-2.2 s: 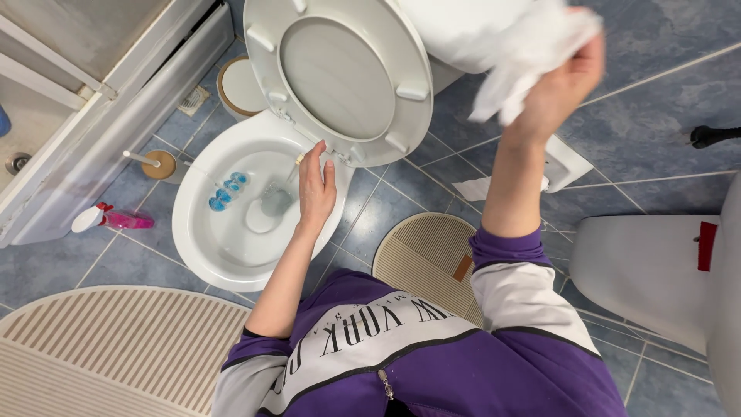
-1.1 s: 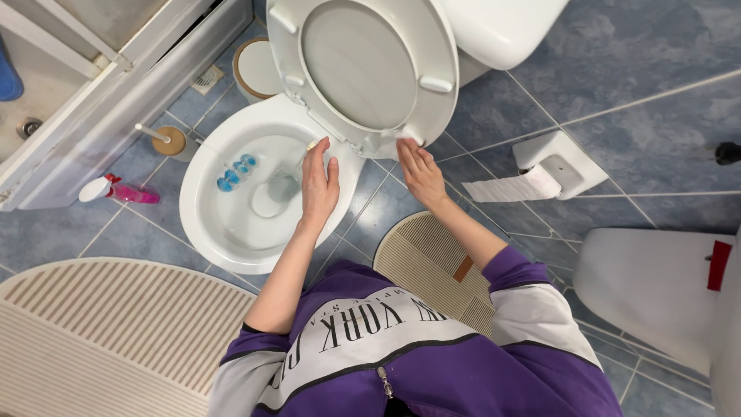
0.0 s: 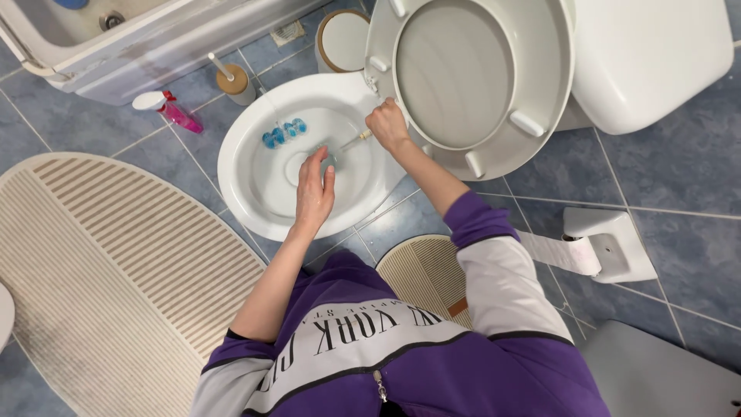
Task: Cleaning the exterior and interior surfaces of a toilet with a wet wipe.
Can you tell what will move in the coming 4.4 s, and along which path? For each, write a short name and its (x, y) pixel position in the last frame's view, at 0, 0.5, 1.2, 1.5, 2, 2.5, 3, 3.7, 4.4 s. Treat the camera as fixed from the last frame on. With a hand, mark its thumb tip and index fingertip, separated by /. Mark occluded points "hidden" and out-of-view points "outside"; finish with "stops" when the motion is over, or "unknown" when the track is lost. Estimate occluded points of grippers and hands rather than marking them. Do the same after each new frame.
white wet wipe: (388, 104) (392, 67) (417, 17) (408, 39) (492, 24) (465, 96) (442, 158) (378, 150) (452, 103)
left hand: (330, 169)/(326, 148) (327, 171)/(322, 149) (330, 167)/(326, 146) (328, 167)/(325, 145) (335, 164)/(332, 143) (344, 163)/(342, 141) (356, 166)/(354, 142) (381, 165)/(377, 161) (338, 168)/(331, 134)
right hand: (384, 115)/(381, 120) (381, 79)/(385, 70) (405, 36)/(411, 23) (407, 48)/(406, 40) (491, 41)/(490, 29) (531, 127)/(525, 123) (452, 140)/(448, 129) (399, 167)/(384, 155) (426, 109)/(428, 94)

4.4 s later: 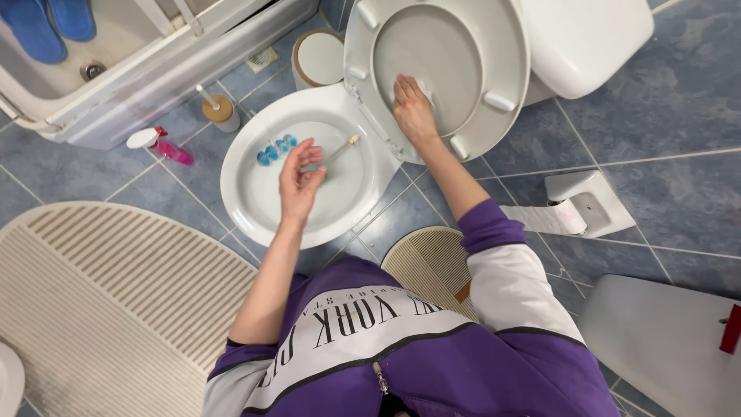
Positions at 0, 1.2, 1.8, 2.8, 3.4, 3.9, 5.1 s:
white wet wipe: (421, 90) (345, 207) (237, 234) (262, 240) (230, 225) (208, 200) (380, 194)
left hand: (325, 171)/(312, 140) (236, 213)/(226, 200) (222, 231)/(213, 220) (233, 232)/(226, 221) (213, 233)/(204, 221) (219, 226)/(211, 213) (282, 195)/(280, 182)
right hand: (397, 101)/(397, 86) (359, 225)/(350, 207) (252, 244)/(243, 240) (269, 237)/(255, 238) (241, 235)/(236, 231) (227, 212)/(209, 202) (383, 197)/(377, 192)

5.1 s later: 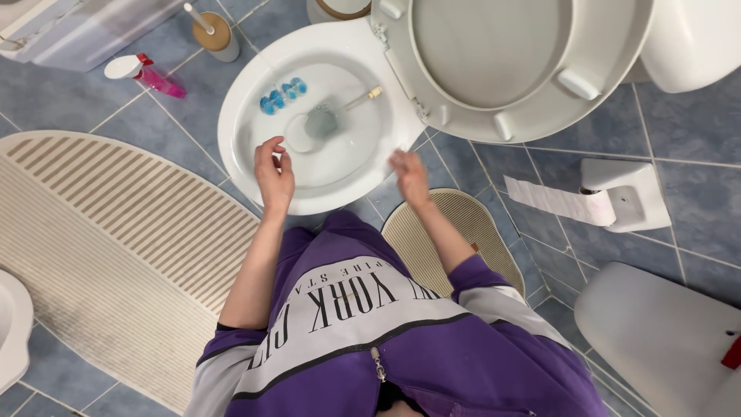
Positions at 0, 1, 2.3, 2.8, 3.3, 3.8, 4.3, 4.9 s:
white wet wipe: (393, 162) (360, 38) (323, 29) (350, 51) (322, 34) (404, 121) (342, 215) (345, 187)
blue toilet rim freshener block: (282, 95) (282, 95) (264, 108) (264, 120) (283, 138) stops
left hand: (284, 154)/(283, 139) (269, 72)/(273, 49) (216, 99)/(221, 97) (226, 95)/(230, 93) (249, 122)/(250, 110) (304, 123)/(305, 105) (310, 190)/(314, 181) (343, 207)/(346, 195)
right hand: (396, 166)/(390, 160) (358, 47)/(359, 35) (325, 51)/(316, 32) (357, 71)/(350, 62) (320, 50)/(316, 45) (401, 137)/(400, 133) (346, 219)/(345, 214) (351, 177)/(345, 181)

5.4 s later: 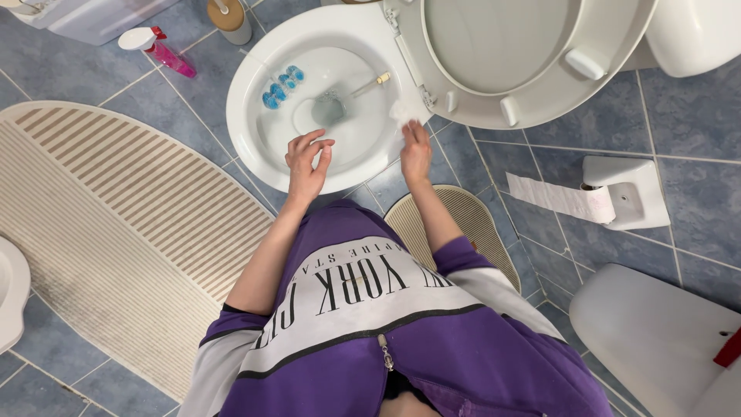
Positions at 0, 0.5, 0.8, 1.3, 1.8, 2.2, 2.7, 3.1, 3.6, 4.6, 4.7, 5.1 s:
white wet wipe: (404, 112) (396, 123) (304, 184) (362, 165) (247, 148) (284, 185) (238, 80) (284, 179) (277, 158) (238, 101) (254, 64) (286, 177)
left hand: (329, 147)/(336, 143) (301, 142)/(307, 140) (282, 143)/(292, 142) (256, 150)/(263, 144) (249, 160)/(253, 152) (239, 162)/(240, 153) (237, 173)/(237, 163) (269, 166)/(269, 159) (265, 155)/(268, 154) (253, 172)/(239, 162) (245, 180)/(231, 166) (253, 162)/(246, 150)
right hand: (408, 137)/(403, 125) (405, 137)/(400, 134) (313, 192)/(309, 192) (371, 170)/(376, 171) (251, 167)/(255, 166) (291, 194)/(294, 196) (254, 95)/(242, 93) (291, 186)/(287, 181) (284, 139)/(276, 144) (243, 107)/(236, 102) (251, 91)/(240, 75) (295, 191)/(283, 188)

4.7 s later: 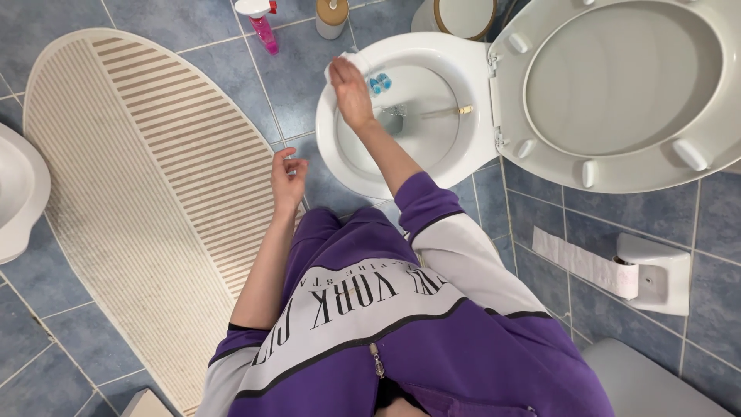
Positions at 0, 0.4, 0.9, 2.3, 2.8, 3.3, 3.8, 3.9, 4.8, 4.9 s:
white wet wipe: (345, 63) (341, 175) (474, 152) (468, 48) (376, 68) (398, 138) (418, 200) (440, 205) (435, 171) (430, 168)
left hand: (302, 167)/(294, 151) (315, 152)/(312, 140) (387, 167)/(390, 156) (357, 162)/(358, 152) (351, 164)/(351, 154) (352, 162)/(354, 152) (400, 163)/(405, 153) (407, 164)/(412, 155) (439, 180)/(432, 169) (436, 179)/(427, 170)
right hand: (334, 86)/(327, 68) (345, 191)/(335, 185) (471, 167)/(468, 154) (467, 54)/(463, 43) (388, 65)/(377, 62) (344, 174)/(337, 170) (433, 224)/(414, 214) (443, 210)/(434, 209) (440, 164)/(439, 164) (436, 169)/(435, 162)

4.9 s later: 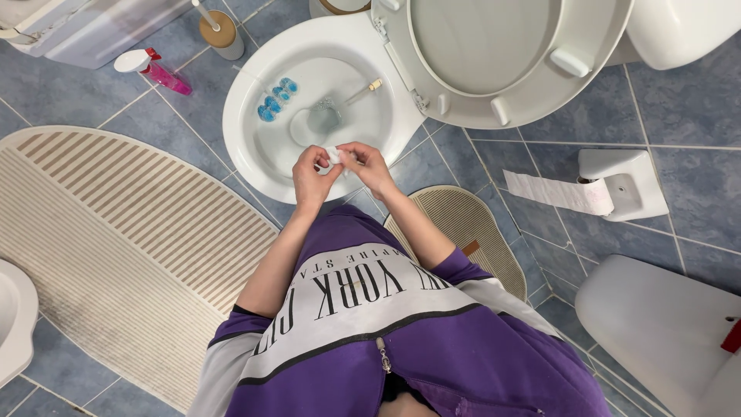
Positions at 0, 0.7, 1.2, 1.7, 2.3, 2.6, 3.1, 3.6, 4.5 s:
white wet wipe: (332, 156) (373, 185) (347, 184) (360, 169) (216, 98) (215, 166) (343, 63) (491, 126) (332, 234)
white toilet seat: (493, 28) (493, 28) (493, 28) (493, 28) (493, 28) (493, 28) (493, 28) (468, 22) (324, 108)
left hand: (342, 165)/(328, 160) (317, 169)/(312, 146) (298, 171)/(294, 154) (270, 174)/(264, 159) (225, 185)/(219, 174) (224, 181)/(220, 173) (251, 163)/(249, 151) (333, 147)/(337, 135) (256, 159)/(240, 152)
right hand: (339, 155)/(337, 148) (376, 186)/(364, 184) (349, 184)/(339, 182) (360, 168)/(355, 161) (220, 99)/(213, 96) (212, 173)/(217, 172) (337, 74)/(337, 56) (498, 116)/(493, 120) (322, 230)/(324, 228)

